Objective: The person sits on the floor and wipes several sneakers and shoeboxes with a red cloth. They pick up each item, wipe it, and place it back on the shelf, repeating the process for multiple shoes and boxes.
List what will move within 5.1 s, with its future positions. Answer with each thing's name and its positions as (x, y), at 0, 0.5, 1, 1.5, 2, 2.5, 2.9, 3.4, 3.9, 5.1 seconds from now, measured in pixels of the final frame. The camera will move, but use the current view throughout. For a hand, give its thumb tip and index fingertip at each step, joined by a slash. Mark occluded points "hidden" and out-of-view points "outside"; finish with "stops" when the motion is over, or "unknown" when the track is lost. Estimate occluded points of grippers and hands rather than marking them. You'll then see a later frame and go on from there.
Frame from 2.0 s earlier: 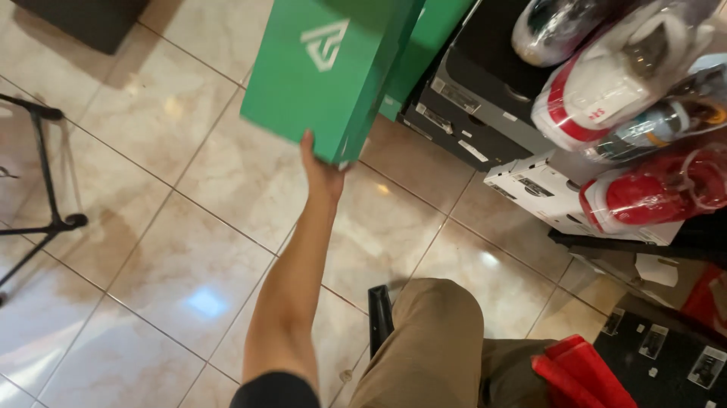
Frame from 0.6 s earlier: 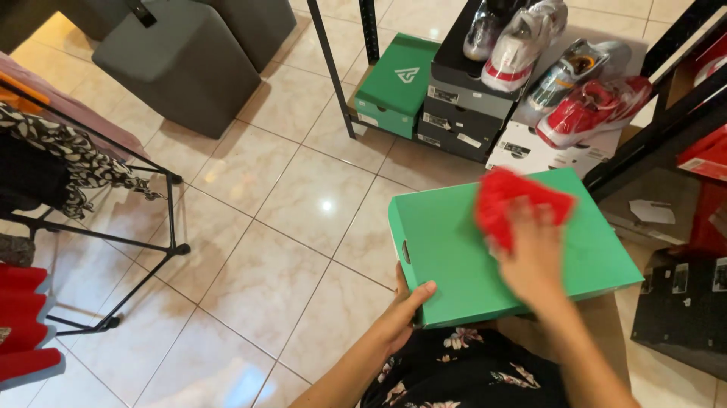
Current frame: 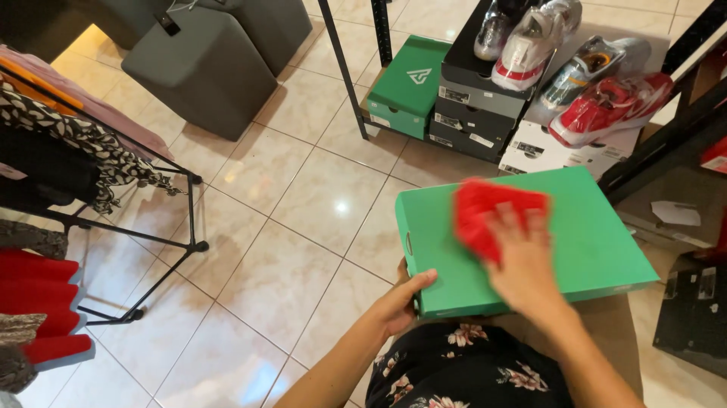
green shoebox with white logo: (517, 244) (535, 234) (526, 250) (497, 248) (506, 259) (494, 222) (496, 225) (495, 248) (494, 252) (679, 12)
red cloth: (500, 215) (544, 203) (695, 213) (505, 172) (512, 181) (696, 162) (571, 215) (555, 221) (577, 206) (597, 275)
left hand: (433, 272)/(418, 252) (458, 272)/(416, 232) (432, 289)/(476, 307) (414, 289)/(442, 303) (423, 280)/(449, 305) (436, 294)/(423, 250) (425, 271)/(411, 243) (420, 279)/(414, 255) (419, 279)/(416, 259) outside/(599, 74)
right hand: (487, 261)/(486, 214) (526, 252)/(539, 199) (715, 271)/(692, 272) (498, 207)/(500, 175) (497, 212)/(505, 176) (706, 170)/(713, 160) (531, 251)/(560, 203) (525, 255)/(541, 209) (556, 247)/(567, 200) (600, 295)/(598, 288)

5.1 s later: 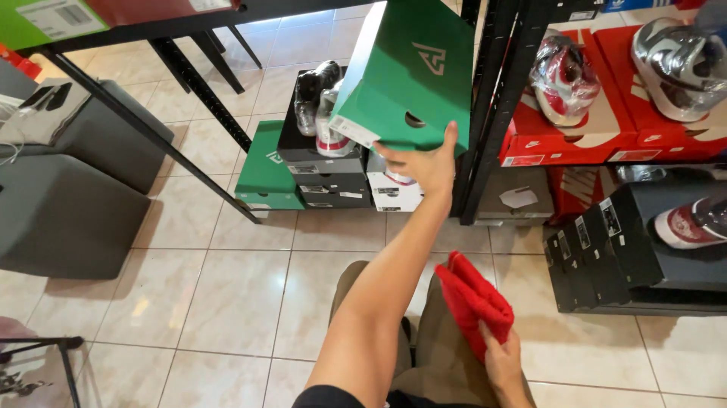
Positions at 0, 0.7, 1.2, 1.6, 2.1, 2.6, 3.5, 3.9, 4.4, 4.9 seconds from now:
green shoebox with white logo: (411, 79) (431, 90) (426, 131) stops
green shoebox with white logo: (270, 165) (270, 165) (270, 165) (270, 165) (272, 169) (267, 175) (295, 308) (373, 340) (347, 353) (350, 352)
red cloth: (475, 300) (496, 299) (490, 243) (423, 236) (417, 234) (413, 232) (510, 245) (302, 352) (310, 345) (314, 358)
left hand: (453, 125)/(372, 148) (459, 132)/(398, 160) (337, 209)/(315, 214) (318, 222)/(316, 226) (275, 175)/(277, 192) (263, 185)/(267, 196) outside/(241, 380) outside/(304, 370) (285, 406)/(284, 366) (290, 407)/(294, 364)
right hand: (482, 321)/(482, 311) (504, 317)/(517, 306) (494, 260)/(515, 240) (417, 250)/(407, 233) unknown

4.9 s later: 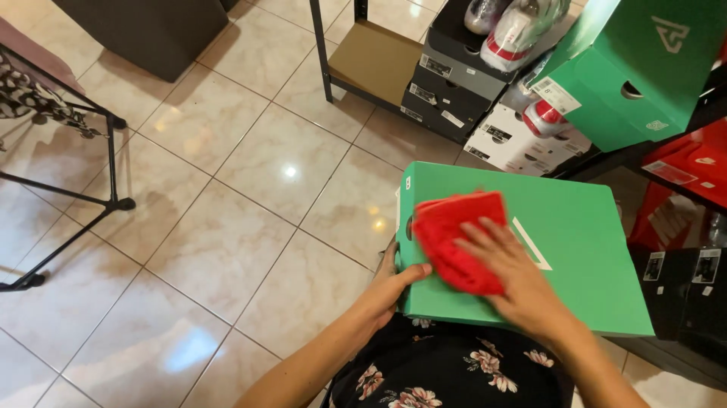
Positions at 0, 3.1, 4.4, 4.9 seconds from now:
green shoebox with white logo: (517, 247) (456, 247) (521, 255) (520, 241)
red cloth: (460, 238) (486, 281) hidden (474, 140)
left hand: (429, 267)/(405, 237) (388, 220)/(384, 211) (491, 75)/(451, 41) (419, 16)/(404, 18)
right hand: (476, 278)/(465, 234) (494, 337)/(496, 299) outside (476, 181)/(467, 138)

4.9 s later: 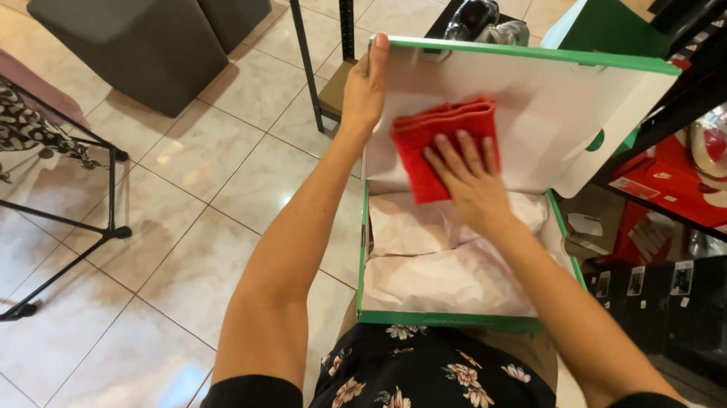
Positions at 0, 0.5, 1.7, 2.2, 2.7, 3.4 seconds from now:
green shoebox with white logo: (477, 221) (481, 220) (470, 225) (477, 234) (474, 234) (425, 223)
red cloth: (445, 147) (433, 135) hidden (445, 199) (425, 230) (571, 194)
left hand: (383, 38)/(377, 44) (393, 41)/(397, 43) (386, 253)/(362, 198) (387, 252)/(362, 244) (392, 249)/(366, 245) (327, 282)/(343, 281)
right hand: (451, 185)/(438, 145) (443, 176)/(423, 140) unknown

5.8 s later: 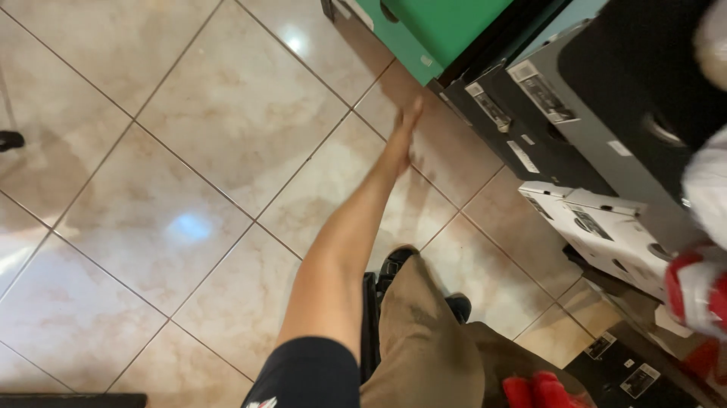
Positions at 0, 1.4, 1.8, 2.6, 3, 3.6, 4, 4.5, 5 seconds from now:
left hand: (416, 112)/(400, 113) outside/(608, 394) outside outside outside outside outside outside outside

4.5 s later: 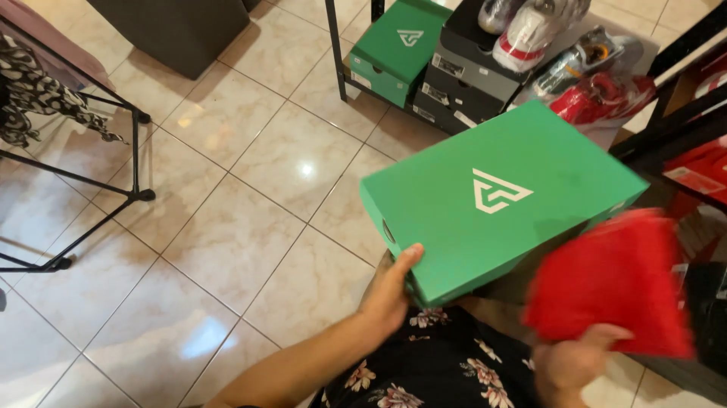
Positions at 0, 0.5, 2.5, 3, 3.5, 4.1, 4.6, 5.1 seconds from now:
green shoebox with white logo: (500, 202) (486, 245) (399, 45) (402, 41) (393, 20) stops
red cloth: (613, 286) (424, 251) (534, 259) (532, 236) (523, 224) (535, 245) (461, 255) (468, 258)
red sneaker in plastic wrap: (602, 100) (602, 100) (602, 100) (602, 100) (602, 100) (631, 34) (558, 261) (540, 276)
left hand: (419, 249)/(415, 237) (396, 276)/(364, 265) (392, 33)/(382, 46) (389, 29)/(383, 43) (511, 121)/(488, 129) (538, 109)/(502, 128) (423, 251)/(398, 227) (429, 307)/(426, 237)
right hand: (554, 321)/(625, 329) (440, 295)/(421, 251) (526, 247)/(526, 256) (510, 251)/(519, 226) (522, 242)/(530, 228) (543, 266)/(547, 262) (457, 304)/(464, 244) (476, 292)/(489, 252)

